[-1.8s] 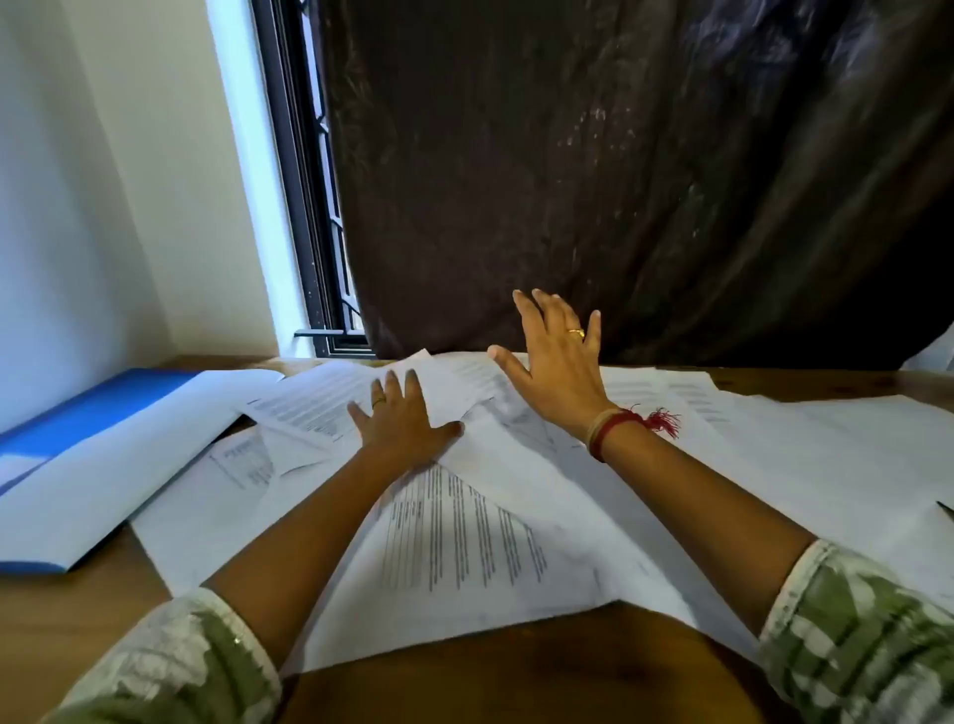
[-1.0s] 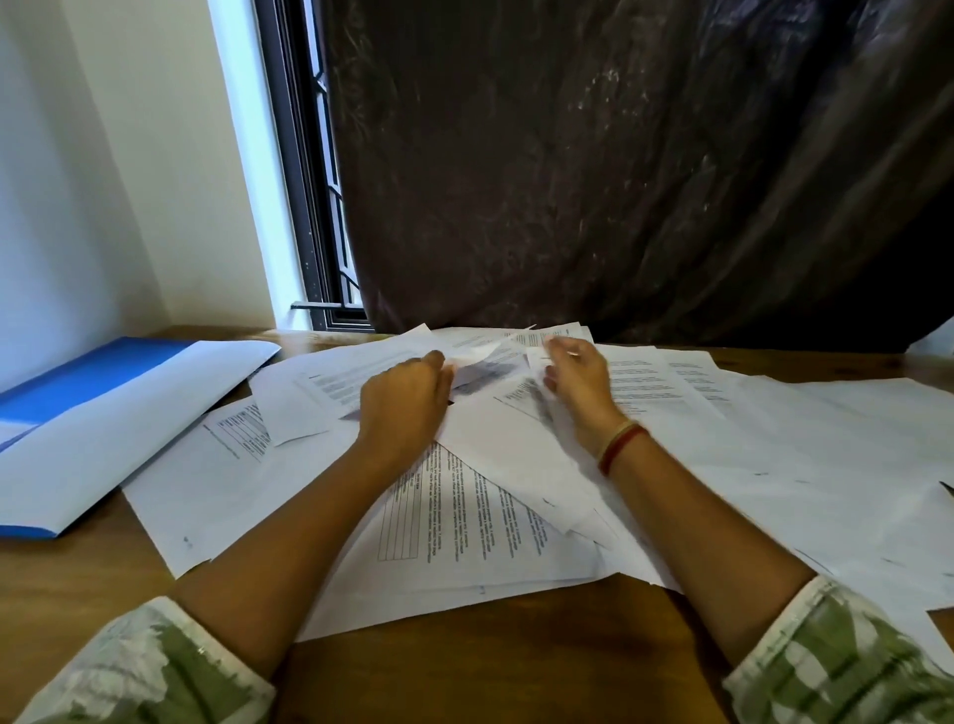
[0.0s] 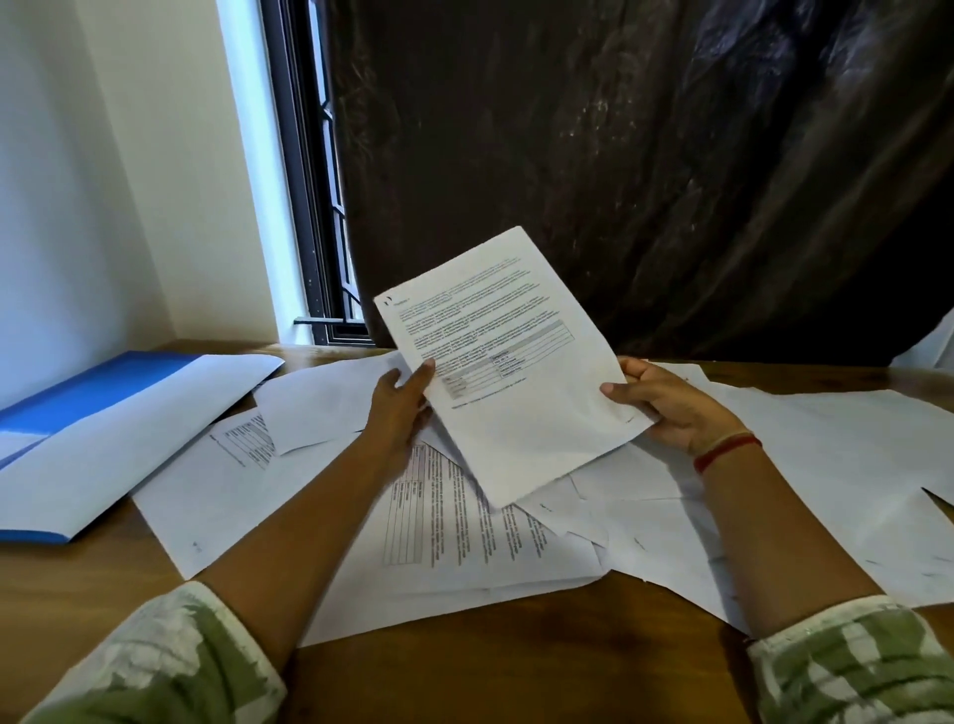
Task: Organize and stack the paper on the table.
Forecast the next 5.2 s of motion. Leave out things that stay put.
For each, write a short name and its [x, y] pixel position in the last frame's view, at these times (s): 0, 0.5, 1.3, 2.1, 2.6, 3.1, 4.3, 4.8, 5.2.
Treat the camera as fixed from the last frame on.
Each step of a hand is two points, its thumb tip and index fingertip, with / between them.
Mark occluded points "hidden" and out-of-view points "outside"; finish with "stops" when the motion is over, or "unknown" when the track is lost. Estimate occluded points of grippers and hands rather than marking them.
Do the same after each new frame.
stack of printed paper sheets: [510, 363] [504, 405] [465, 462] [467, 467] [474, 471] [471, 473] [472, 467] [477, 461] [473, 458]
printed paper sheet: hidden hidden [624, 453] [584, 329] [493, 442] [489, 444] hidden hidden hidden
printed paper sheet: hidden hidden hidden hidden [671, 435] [666, 435] [474, 432] stops
printed paper sheet: hidden hidden hidden hidden [789, 467] [789, 467] [789, 467] [780, 468] [566, 319]
left hand: [433, 368]/[421, 369] [442, 392]/[444, 373] [418, 402]/[420, 392] [412, 397]/[415, 393] [425, 418]/[423, 400] [416, 433]/[418, 414] [414, 358]/[428, 376] [429, 423]/[418, 393] [430, 422]/[420, 391]
right hand: [597, 391]/[589, 368] [571, 404]/[563, 392] [651, 443]/[708, 425] [649, 355]/[661, 348] [592, 393]/[622, 403] [587, 427]/[614, 423] [489, 394]/[509, 424] [623, 423]/[648, 418] [587, 293]/[577, 299]

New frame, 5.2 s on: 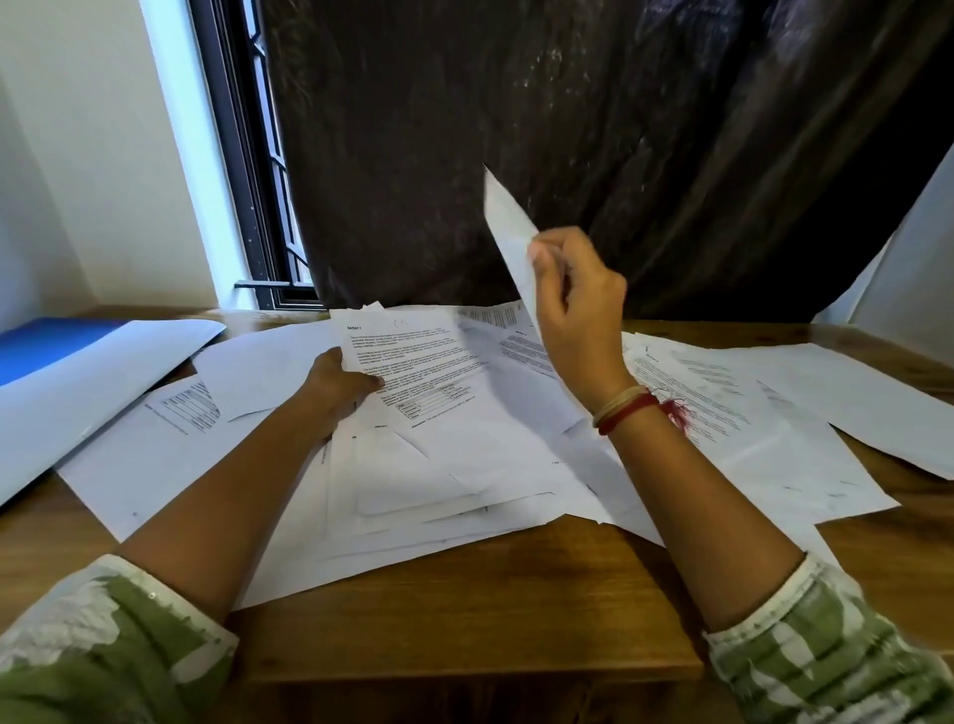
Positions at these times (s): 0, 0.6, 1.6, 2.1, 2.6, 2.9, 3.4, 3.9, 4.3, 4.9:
stack of printed paper sheets: [432, 418] [435, 444] [438, 430] [444, 425] [452, 425] [413, 446] [436, 424] stops
printed paper sheet: [522, 261] [476, 353] [447, 403] [451, 402] [442, 408] hidden hidden hidden hidden hidden
printed paper sheet: [701, 418] [701, 418] [664, 447] [659, 344] [520, 125] [489, 355] [430, 415] [438, 417] [440, 416] [434, 410]
printed paper sheet: hidden hidden hidden hidden hidden hidden [571, 390] [571, 390] [556, 378] [589, 192]
left hand: [387, 383]/[376, 353] [378, 380]/[370, 362] [375, 387]/[380, 366] [381, 382]/[388, 365] [367, 393]/[384, 372] [382, 376]/[388, 369] [389, 387]/[390, 361] [383, 392]/[387, 367] [386, 391]/[392, 363] [378, 392]/[381, 373]
right hand: [543, 244]/[532, 251] [613, 337]/[604, 331] [652, 394]/[713, 378] [668, 243]/[674, 236] outside [476, 240]/[482, 229] [491, 256]/[506, 269] [584, 375]/[617, 360] [561, 350]/[560, 356] [645, 193]/[645, 201]

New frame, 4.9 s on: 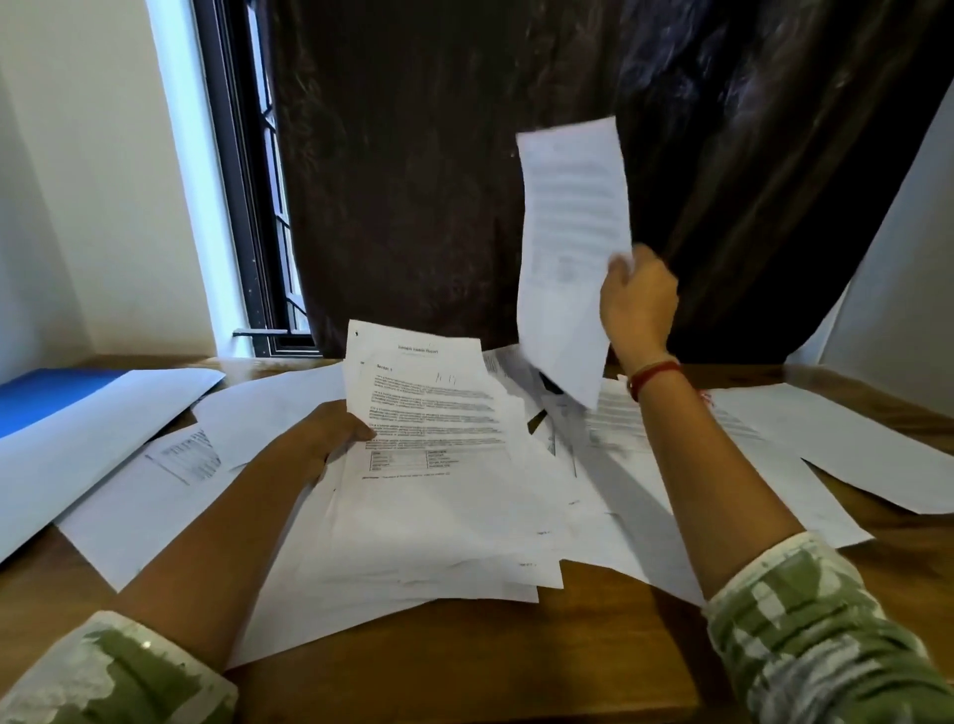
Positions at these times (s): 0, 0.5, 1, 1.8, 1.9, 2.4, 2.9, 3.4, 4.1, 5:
stack of printed paper sheets: [435, 463] [436, 474] [434, 469] [430, 463] [431, 463] [435, 464] [430, 473] [435, 475] [440, 465] [414, 473]
printed paper sheet: [574, 254] [470, 360] [433, 463] [430, 459] [431, 459] [435, 462] [425, 466] hidden hidden hidden
printed paper sheet: [701, 455] [701, 455] [701, 455] [661, 453] [659, 454] [639, 452] [477, 366] [427, 463] [439, 463] hidden
printed paper sheet: hidden hidden [724, 461] [724, 461] [724, 461] [724, 461] [724, 461] [724, 461] [706, 452] [506, 461]
left hand: [377, 437]/[380, 418] [375, 422]/[379, 424] [383, 432]/[381, 419] [383, 429]/[380, 416] [383, 429]/[382, 416] [383, 430]/[381, 416] [380, 431]/[378, 416] [379, 415]/[385, 410] [384, 433]/[382, 411] [385, 430]/[382, 411]
right hand: [623, 254]/[623, 259] [512, 379]/[509, 371] [506, 387]/[514, 409] [556, 425]/[574, 421] [556, 426]/[569, 420] [549, 419]/[558, 384] [459, 378]/[447, 370] [380, 432]/[404, 445] [586, 433]/[631, 408] [443, 436]/[453, 439]

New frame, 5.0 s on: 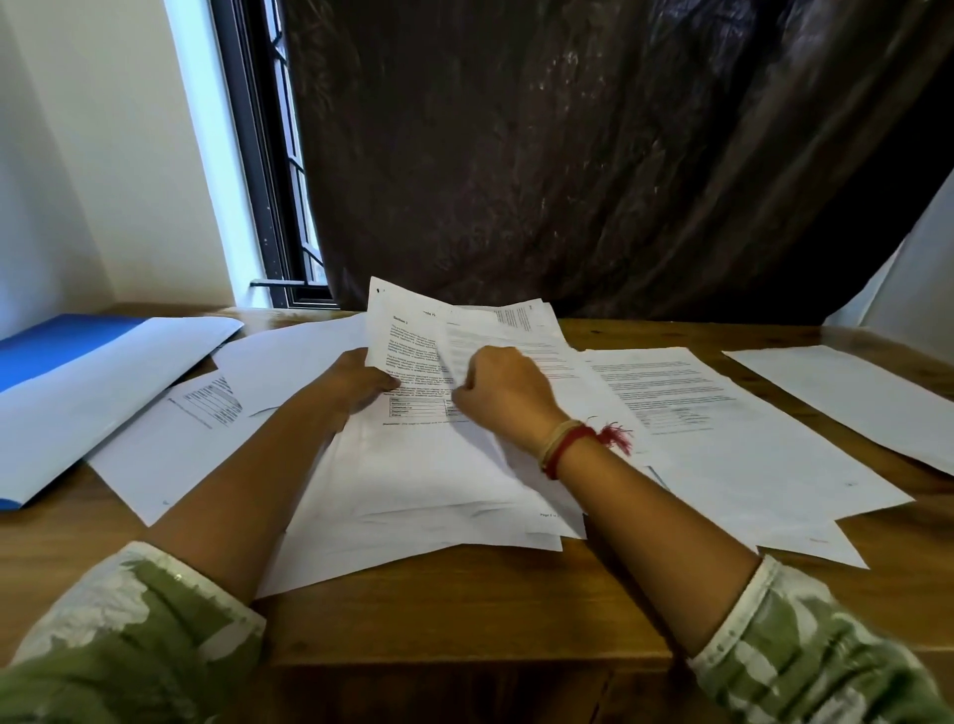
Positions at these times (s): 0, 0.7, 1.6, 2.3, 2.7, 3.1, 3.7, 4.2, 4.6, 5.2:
stack of printed paper sheets: [432, 425] [453, 414] [425, 430] [447, 423] [461, 411] [462, 410] [447, 414] [460, 412] [465, 416] [441, 420]
printed paper sheet: [540, 400] [462, 397] [400, 399] hidden hidden hidden hidden hidden hidden hidden
printed paper sheet: [723, 425] [723, 425] [518, 438] [452, 424] [463, 419] [459, 418] hidden hidden hidden hidden
printed paper sheet: hidden hidden [706, 441] [706, 441] [714, 447] [631, 396] [447, 422] [453, 422] [455, 426] hidden
printed paper sheet: hidden hidden hidden hidden hidden [725, 462] [725, 462] [709, 444] [662, 407] [416, 418]
left hand: [403, 381]/[399, 363] [412, 379]/[405, 356] [402, 367]/[399, 357] [410, 380]/[405, 363] [407, 386]/[400, 362] [406, 383]/[401, 360] [407, 366]/[402, 356] [404, 382]/[405, 360] [403, 385]/[404, 363] [402, 341]/[401, 352]
right hand: [463, 388]/[472, 391] [535, 369]/[557, 354] [444, 381]/[449, 394] [409, 374]/[401, 378] [609, 420]/[646, 397] [585, 370]/[593, 368] [372, 393]/[370, 399] [583, 395]/[613, 385] [591, 351]/[599, 344] [400, 361]/[391, 371]

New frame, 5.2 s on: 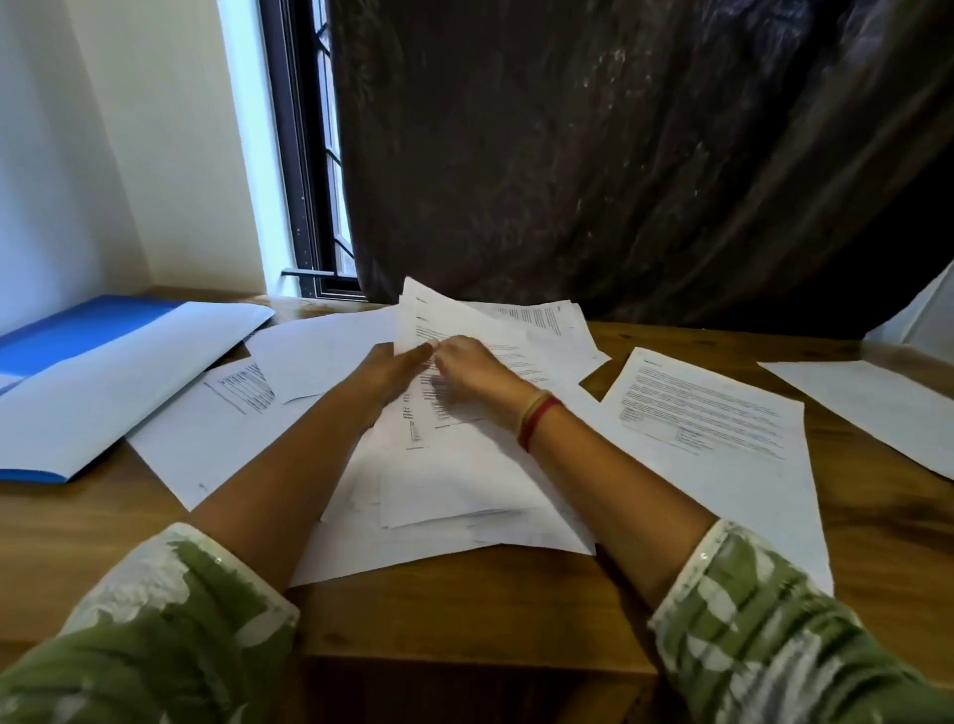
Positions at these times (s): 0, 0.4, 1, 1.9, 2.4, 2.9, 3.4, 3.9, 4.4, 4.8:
stack of printed paper sheets: [470, 418] [486, 419] [490, 413] [494, 409] [474, 425] [456, 399] [380, 399] [371, 405] stops
printed paper sheet: [474, 418] [501, 422] [518, 415] [501, 395] hidden hidden hidden hidden hidden hidden
printed paper sheet: [715, 455] [715, 455] [704, 451] [745, 247] [497, 381] [468, 409] [374, 402] [360, 407] [364, 407] [366, 400]
printed paper sheet: hidden hidden hidden [559, 347] [547, 350] [536, 354] [525, 357] [528, 355] [550, 352] [546, 348]
left hand: [434, 336]/[432, 348] [430, 379]/[431, 356] [432, 378]/[431, 355] [426, 372]/[423, 349] [407, 326]/[430, 341] [427, 381]/[426, 351] [332, 378]/[340, 349] [313, 382]/[317, 355] [319, 381]/[333, 354] [319, 377]/[330, 355]
right hand: [432, 356]/[423, 366] [671, 378]/[711, 366] [714, 398]/[762, 374] [782, 296]/[787, 302] [559, 366]/[549, 363] [545, 351]/[532, 363] [538, 372]/[571, 355] [546, 381]/[587, 350] [570, 388]/[592, 368] [594, 384]/[595, 373]

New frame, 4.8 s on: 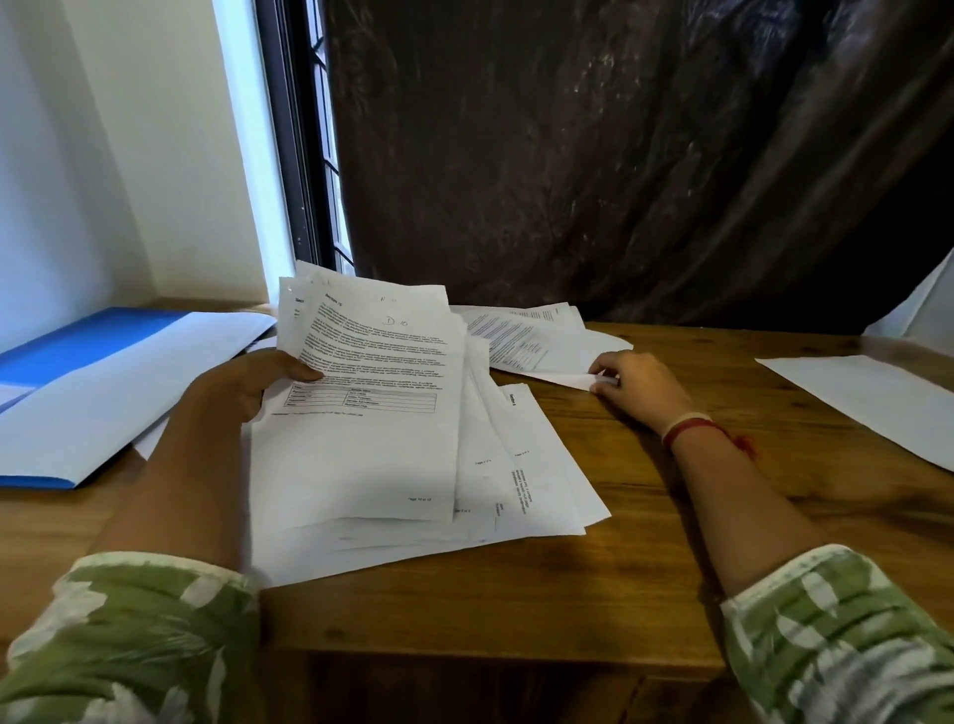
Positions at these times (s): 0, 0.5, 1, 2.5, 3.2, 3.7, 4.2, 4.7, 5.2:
stack of printed paper sheets: [373, 406] [384, 412] [413, 411] hidden [432, 404] [451, 408] [456, 408] [474, 414] [471, 408]
printed paper sheet: [365, 403] [376, 395] [401, 396] hidden hidden hidden hidden hidden hidden
printed paper sheet: [544, 349] [593, 321] [487, 325] hidden [432, 389] [454, 393] [456, 393] hidden hidden
printed paper sheet: [514, 490] [514, 490] [514, 490] [438, 466] [729, 435] [695, 399] [704, 401] [501, 408] [480, 408]
left hand: [320, 382]/[330, 361] [325, 375]/[333, 350] [360, 375]/[362, 362] unknown
right hand: [592, 384]/[593, 373] [654, 303]/[657, 304] [483, 343]/[482, 347] [508, 419]/[537, 366] [732, 287]/[726, 276] [627, 354]/[641, 325] [654, 395]/[661, 393] [421, 425]/[428, 434] [623, 406]/[660, 386]

